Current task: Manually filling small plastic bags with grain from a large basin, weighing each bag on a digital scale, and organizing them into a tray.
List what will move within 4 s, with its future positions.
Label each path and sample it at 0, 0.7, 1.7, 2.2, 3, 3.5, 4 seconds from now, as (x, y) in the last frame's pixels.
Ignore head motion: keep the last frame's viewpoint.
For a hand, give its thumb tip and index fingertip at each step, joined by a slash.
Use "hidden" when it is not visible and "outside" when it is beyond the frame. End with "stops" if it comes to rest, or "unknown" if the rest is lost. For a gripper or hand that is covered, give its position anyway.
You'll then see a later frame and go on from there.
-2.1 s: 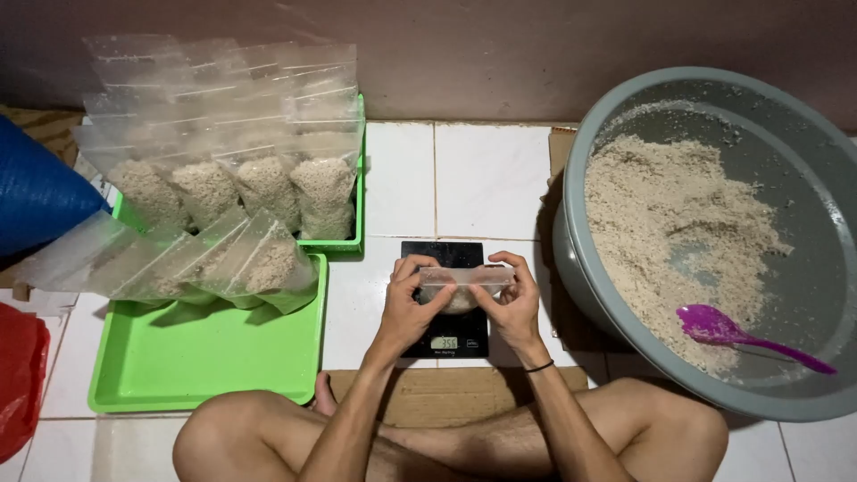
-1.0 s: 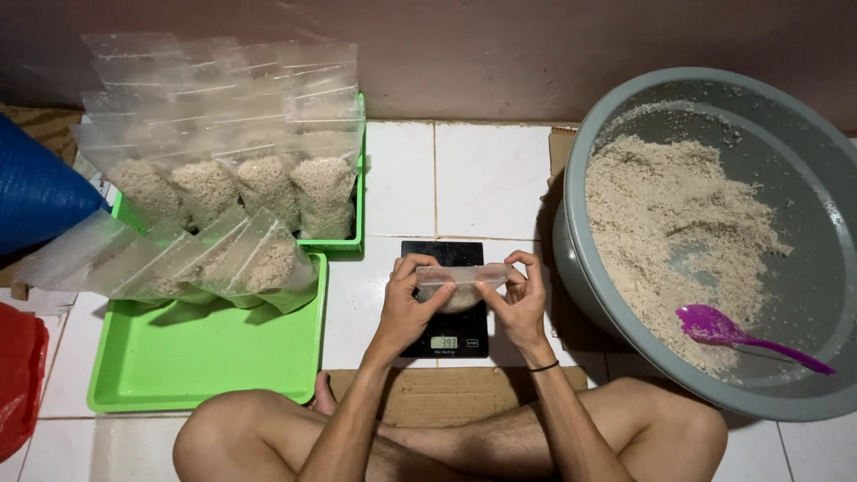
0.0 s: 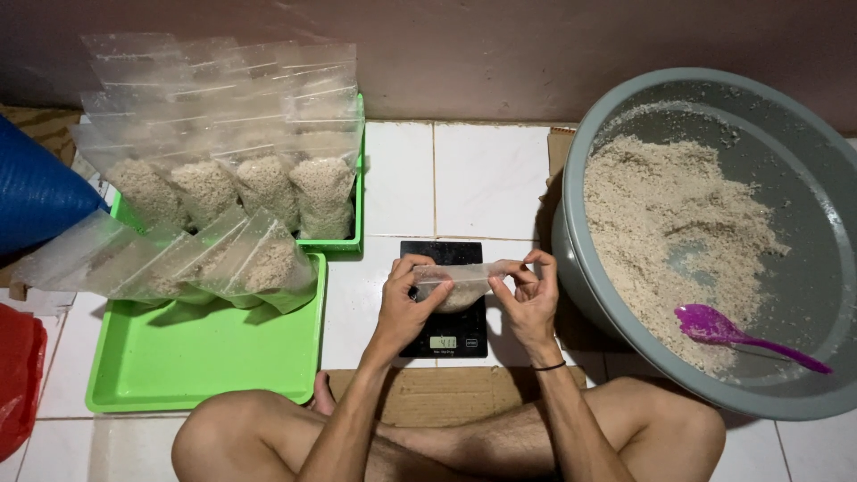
clear plastic bag filled with grain: (459, 285) (453, 288) (315, 365) (5, 365) (73, 321) (73, 316) (71, 314)
left hand: (451, 285)/(446, 278) (426, 286)/(421, 282) (381, 372)/(342, 304) (144, 350)/(111, 359) (142, 327)/(71, 324) (118, 313)/(70, 319) (146, 323)/(72, 327)
right hand: (489, 281)/(523, 262) (497, 275)/(531, 262) (359, 308)/(400, 310) (274, 364)/(266, 328) (465, 351)/(458, 331) (479, 337)/(475, 320) (473, 333)/(471, 313)

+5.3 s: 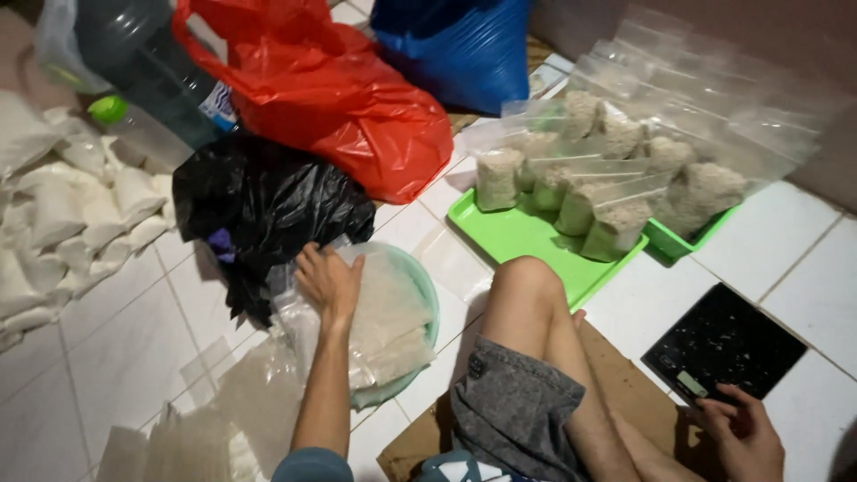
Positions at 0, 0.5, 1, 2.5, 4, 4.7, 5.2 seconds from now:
clear plastic zip pouch: (345, 268) (407, 236) (734, 360) (739, 374) (768, 387) (765, 383) (761, 398)
left hand: (359, 257)/(329, 253) (394, 230)/(385, 226) (723, 321)/(728, 313) (736, 412)/(763, 352) (704, 328)/(702, 328) (691, 328)/(690, 329) (680, 333)/(685, 342)
right hand: (712, 402)/(720, 389) (710, 408)/(728, 387) (817, 432)/(837, 409) (772, 408)/(799, 396) (844, 472)/(849, 444) (834, 462)/(841, 448) outside

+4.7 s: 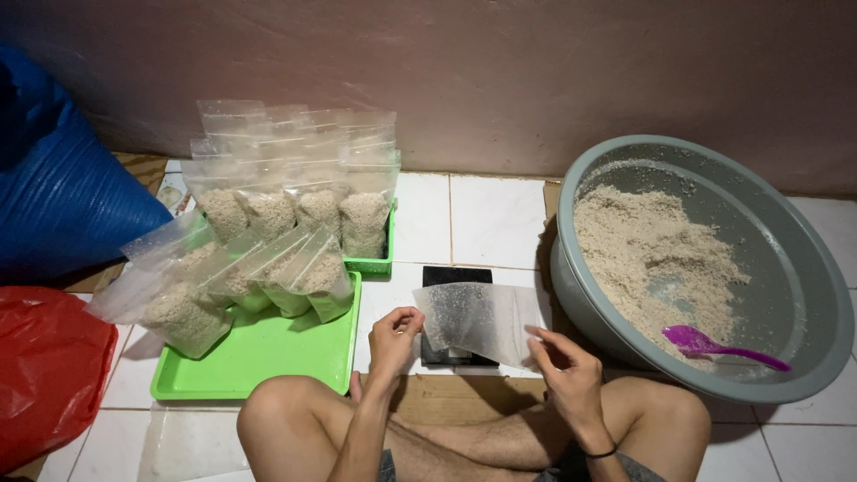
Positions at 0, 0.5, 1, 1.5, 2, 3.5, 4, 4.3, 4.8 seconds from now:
clear plastic zip pouch: (478, 321) (483, 333) (481, 332) (478, 336) (485, 319) (494, 361) (505, 356) (534, 334) (695, 272)
left hand: (422, 317)/(423, 318) (420, 325)/(426, 330) (418, 309)/(426, 311) (418, 312)/(422, 316) (428, 318)/(430, 322) (472, 381)/(470, 365) (513, 391)/(500, 317) (539, 359)/(529, 293) (709, 309)/(689, 224)
right hand: (532, 343)/(529, 330) (551, 342)/(543, 330) (546, 345)/(538, 331) (547, 345)/(535, 331) (552, 337)/(545, 322) (515, 347)/(505, 328) (520, 351)/(533, 327) (572, 329)/(568, 317) (725, 330)/(728, 333)

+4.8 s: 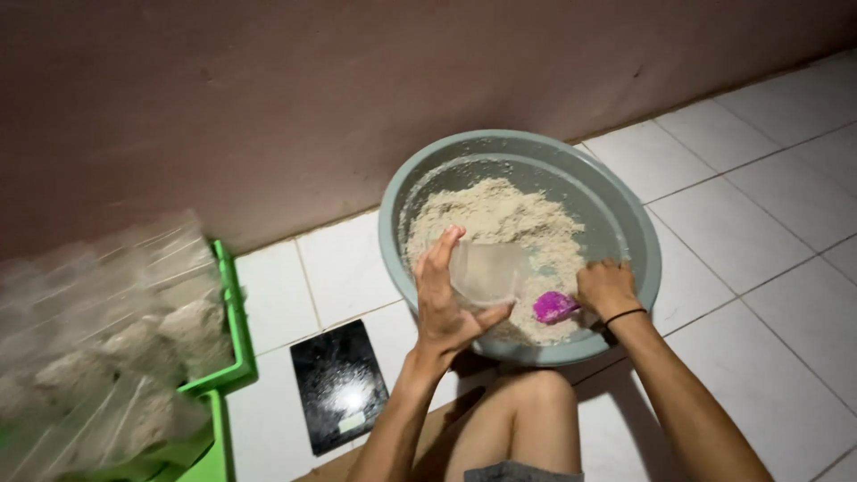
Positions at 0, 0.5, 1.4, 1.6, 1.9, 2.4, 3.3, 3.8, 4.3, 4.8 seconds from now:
clear plastic zip pouch: (483, 273) (478, 267) (468, 257) (472, 257) (478, 258) (488, 256) stops
purple plastic scoop: (561, 308) (563, 249) (543, 285) (554, 278) (564, 246) (540, 221) (526, 229) (521, 231) (517, 233) (528, 226)
left hand: (512, 300)/(456, 233) (505, 290)/(450, 238) (497, 275)/(441, 235) (501, 278)/(445, 232) (506, 284)/(448, 232) (512, 291)/(452, 228) (511, 284)/(457, 231) stops
right hand: (579, 286)/(585, 285) (581, 252)/(589, 258) (561, 277)/(579, 288) (578, 276)/(583, 292) (603, 256)/(599, 269) (588, 234)/(579, 247) (567, 239)/(574, 244) (558, 236)/(567, 240) (559, 242)/(569, 237) (575, 243)/(582, 238)

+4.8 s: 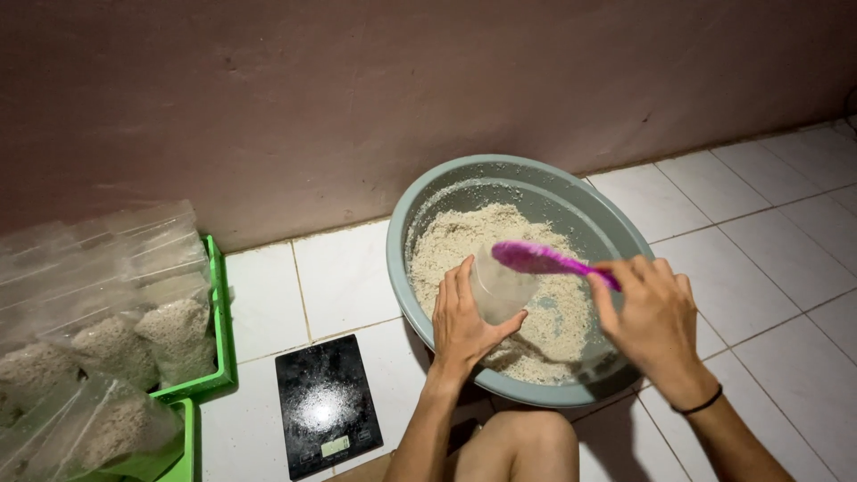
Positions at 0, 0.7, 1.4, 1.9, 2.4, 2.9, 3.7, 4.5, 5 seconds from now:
purple plastic scoop: (544, 260) (542, 306) (562, 286) (558, 252) (543, 262) (541, 264) (574, 274) (543, 327) (583, 256)
right hand: (592, 283)/(599, 278) (575, 304)/(576, 315) (597, 304)/(599, 319) (611, 269)/(603, 275) (587, 288)/(587, 278) (584, 292)/(586, 286) (607, 292)/(612, 299) (577, 326)/(577, 339) (631, 272)/(617, 289)

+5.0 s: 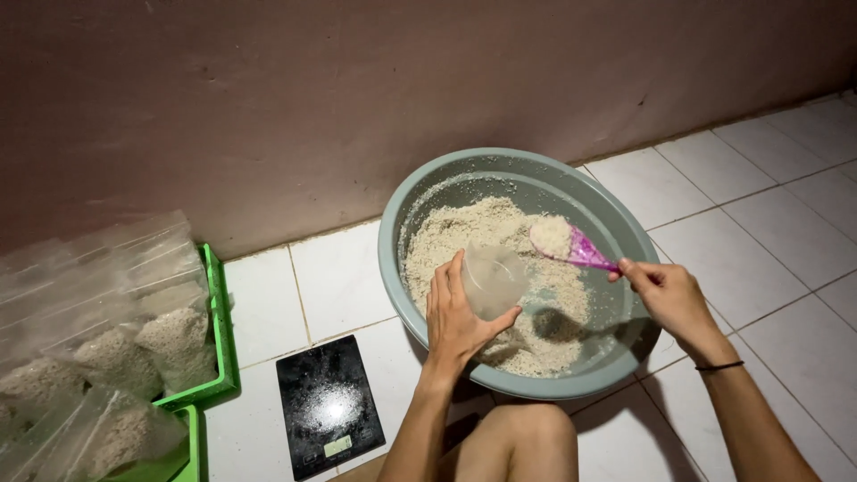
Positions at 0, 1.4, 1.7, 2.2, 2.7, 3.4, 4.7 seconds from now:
purple plastic scoop: (573, 248) (533, 257) (527, 259) (554, 234) (569, 292) (534, 317) (537, 256)
right hand: (622, 262)/(609, 280) (573, 283)/(578, 276) (571, 285)/(574, 276) (600, 264)/(594, 267) (593, 283)/(597, 299) (564, 315)/(576, 333) (584, 280)/(583, 278)

